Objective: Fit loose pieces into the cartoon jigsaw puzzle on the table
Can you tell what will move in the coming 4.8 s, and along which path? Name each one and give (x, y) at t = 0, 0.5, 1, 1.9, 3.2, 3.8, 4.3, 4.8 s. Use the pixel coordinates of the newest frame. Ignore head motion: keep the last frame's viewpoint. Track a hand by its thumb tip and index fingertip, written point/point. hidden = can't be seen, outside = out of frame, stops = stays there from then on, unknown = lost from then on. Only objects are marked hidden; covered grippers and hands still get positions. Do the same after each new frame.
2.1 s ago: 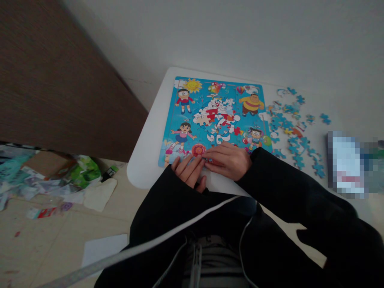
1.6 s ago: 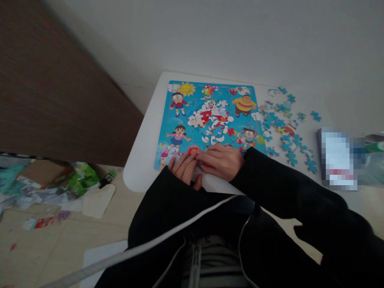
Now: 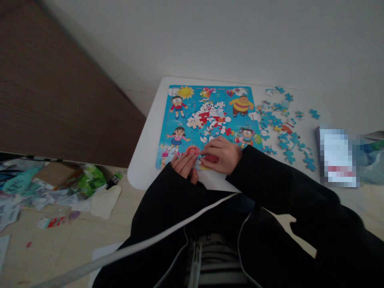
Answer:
left hand: (193, 169)/(196, 157) (192, 167)/(193, 158) (193, 166)/(194, 158) (195, 167)/(196, 158) (197, 177)/(198, 165) (198, 178)/(196, 171) (209, 172)/(212, 157) (209, 172)/(209, 159)
right hand: (200, 159)/(200, 156) (200, 157)/(200, 156) (200, 159)/(200, 157) (201, 158)/(197, 155) (202, 166)/(201, 165) (219, 181)/(211, 175) (286, 149)/(284, 139) (280, 146)/(279, 138)

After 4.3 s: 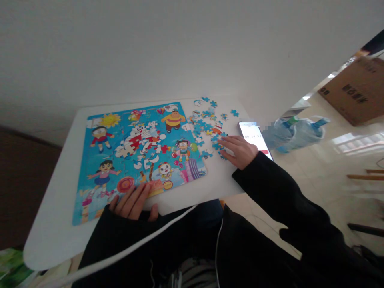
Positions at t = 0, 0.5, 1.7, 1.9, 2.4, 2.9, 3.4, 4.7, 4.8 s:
light blue puzzle piece: hidden hidden hidden hidden hidden hidden (149, 165) (114, 196) (116, 197)
left hand: (154, 201)/(150, 184) (154, 200)/(149, 187) (168, 199)/(165, 184) (167, 198)/(164, 184) (168, 201)/(165, 187) (144, 234)/(142, 220) (129, 235)/(127, 223) (125, 222)/(119, 209) (125, 221)/(119, 207)
right hand: (220, 150)/(218, 142) (214, 149)/(213, 142) (218, 146)/(216, 136) (218, 147)/(217, 138) (216, 112)/(215, 109) unknown

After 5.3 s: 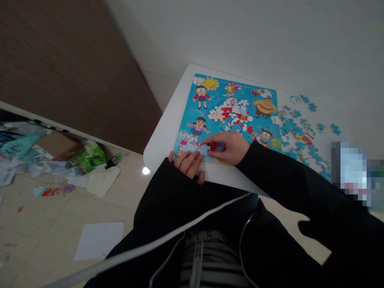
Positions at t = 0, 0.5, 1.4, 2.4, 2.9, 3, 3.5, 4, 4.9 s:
light blue puzzle piece: (205, 149) (205, 147) (204, 149) (207, 146) (203, 142) (201, 141) (204, 149) (222, 141) (226, 149)
right hand: (209, 153)/(201, 146) (207, 149)/(203, 144) (209, 149)/(206, 145) (208, 148)/(211, 145) (207, 141)/(202, 141) (206, 140)/(200, 140) (208, 147)/(206, 145) (224, 141)/(223, 140) (232, 147)/(226, 147)

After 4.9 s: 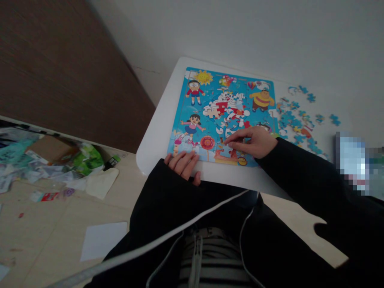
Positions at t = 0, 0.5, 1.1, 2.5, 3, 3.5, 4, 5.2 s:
light blue puzzle piece: (222, 146) (215, 145) (200, 149) (197, 147) stops
left hand: (198, 171)/(198, 157) (202, 172)/(202, 159) (200, 172)/(200, 159) (196, 162)/(199, 158) (201, 162)/(205, 159) (245, 160)/(248, 158) (251, 167)/(252, 159) (239, 173)/(241, 159)
right hand: (229, 144)/(223, 144) (219, 143)/(213, 142) (205, 143)/(200, 143) (263, 173)/(254, 160) (269, 172)/(258, 163) (270, 172)/(259, 164) (268, 172)/(260, 163) (298, 147)/(295, 134)

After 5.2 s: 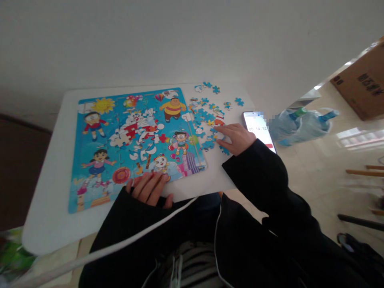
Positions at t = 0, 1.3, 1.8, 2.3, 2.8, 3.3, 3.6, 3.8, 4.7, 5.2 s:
yellow and white puzzle piece: (214, 130) (156, 174) (161, 177) (161, 173) (162, 172) stops
left hand: (171, 190)/(167, 176) (164, 195)/(158, 179) (168, 193)/(164, 177) (174, 195)/(170, 176) (171, 192)/(168, 176) stops
right hand: (219, 138)/(214, 127) (161, 170)/(166, 170) (178, 169)/(174, 164) (176, 172)/(169, 168) (173, 175)/(169, 170) (171, 176)/(168, 173) (171, 167)/(164, 157) (168, 161)/(157, 150) (164, 156)/(160, 153) (169, 169)/(169, 170)

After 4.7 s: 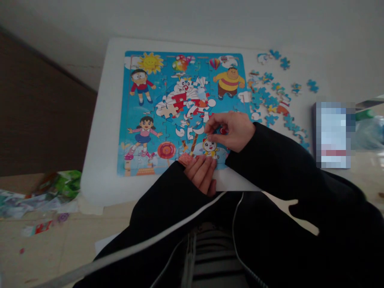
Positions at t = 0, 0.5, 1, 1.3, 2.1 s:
left hand: (214, 179)/(216, 163) (214, 179)/(216, 162) (212, 172)/(215, 162) (215, 179)/(215, 163) (214, 187)/(205, 164)
right hand: (209, 137)/(205, 132) (217, 153)/(213, 153) (210, 150)/(214, 147) (219, 150)/(217, 149) (210, 138)/(196, 134)

